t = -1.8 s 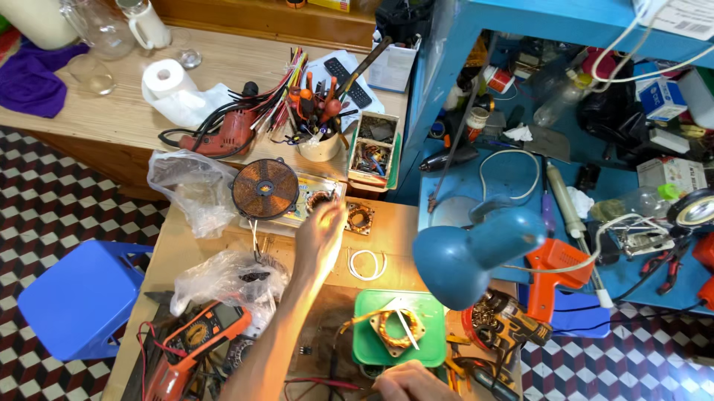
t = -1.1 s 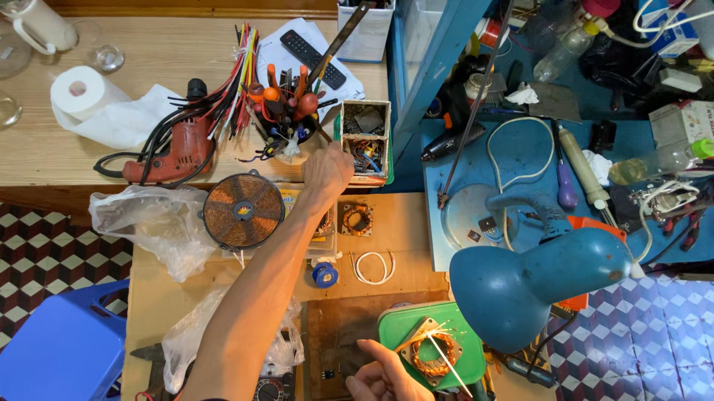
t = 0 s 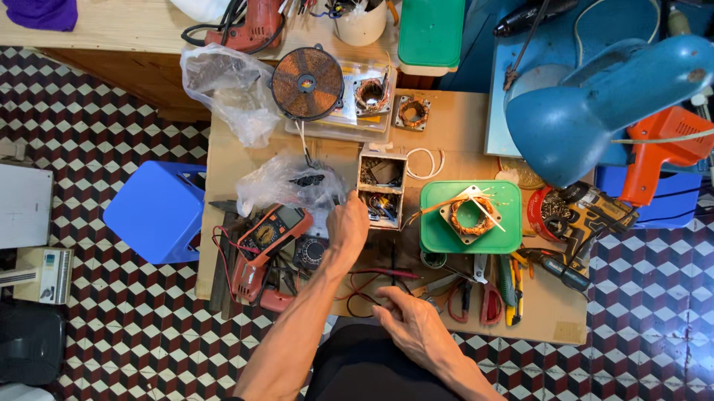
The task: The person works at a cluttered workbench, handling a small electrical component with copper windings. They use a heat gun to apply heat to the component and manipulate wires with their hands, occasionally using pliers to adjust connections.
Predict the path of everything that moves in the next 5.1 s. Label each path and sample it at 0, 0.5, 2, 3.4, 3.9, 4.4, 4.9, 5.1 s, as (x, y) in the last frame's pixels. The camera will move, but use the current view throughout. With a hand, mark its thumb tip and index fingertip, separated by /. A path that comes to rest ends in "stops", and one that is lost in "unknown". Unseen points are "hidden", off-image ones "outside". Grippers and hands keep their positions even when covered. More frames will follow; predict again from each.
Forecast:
white two-compartment parts box: (382, 190) (384, 222) (380, 226) stops
left hand: (362, 199)/(358, 203) (364, 241)/(359, 226) (387, 246)/(390, 241) (390, 249)/(390, 246) (392, 247)/(386, 244) (394, 245)/(387, 251) (395, 242)/(391, 241) (392, 246)/(391, 248)
right hand: (376, 309)/(378, 293) (382, 290)/(395, 264) (376, 287)/(379, 261) (388, 287)/(392, 260) (389, 289)/(395, 262) (387, 283)/(394, 262) (391, 289)/(395, 263) (392, 287)/(397, 261)

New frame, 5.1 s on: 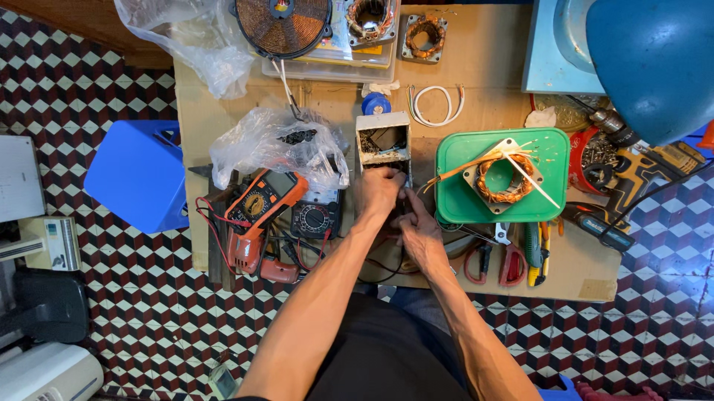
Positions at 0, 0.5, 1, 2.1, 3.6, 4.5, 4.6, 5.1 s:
white two-compartment parts box: (384, 150) (384, 150) (388, 157) (378, 129) stops
copper-wound stator with lead wires: (503, 176) (503, 176) (503, 176) (516, 148) (503, 141) (500, 146) stops
left hand: (402, 175)/(401, 176) (385, 186)/(387, 189) (380, 186)/(373, 179) (529, 118)/(524, 113) (513, 94)/(503, 105) (512, 104)/(505, 108) (509, 104)/(502, 109) (506, 90)/(498, 81)
right hand: (404, 220)/(408, 191) (403, 218)/(410, 191) (401, 221)/(409, 192) (567, 125)/(559, 112) (546, 117)/(540, 98) (558, 118)/(543, 118) (598, 115)/(579, 111) (564, 147)/(558, 126)

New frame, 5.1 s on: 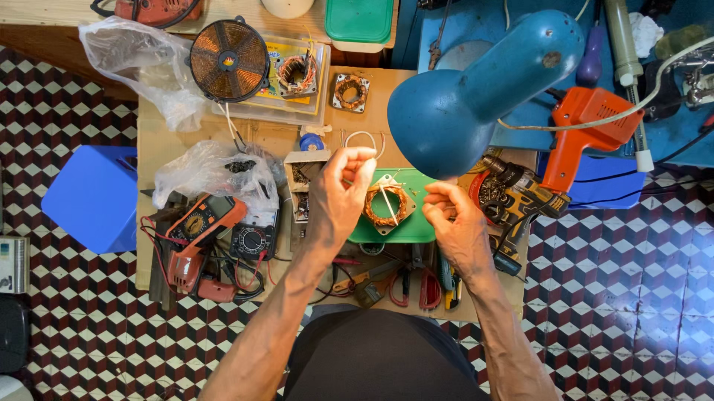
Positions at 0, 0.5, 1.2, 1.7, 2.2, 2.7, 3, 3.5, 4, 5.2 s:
left hand: (372, 165)/(370, 157) (404, 232)/(395, 209) (409, 211)/(405, 199) (408, 210)/(403, 203) (409, 208)/(403, 205) (407, 210)/(402, 206) (407, 210)/(402, 206) (408, 216)/(406, 210) (411, 228)/(402, 220) (420, 196)/(420, 194)
right hand: (429, 208)/(427, 191) (449, 207)/(446, 202) (422, 205)/(418, 201) (427, 201)/(429, 179) (437, 197)/(432, 180) (460, 184)/(428, 190) (439, 200)/(432, 191) (454, 189)/(437, 193) (437, 191)/(432, 187) (438, 188)/(428, 195)

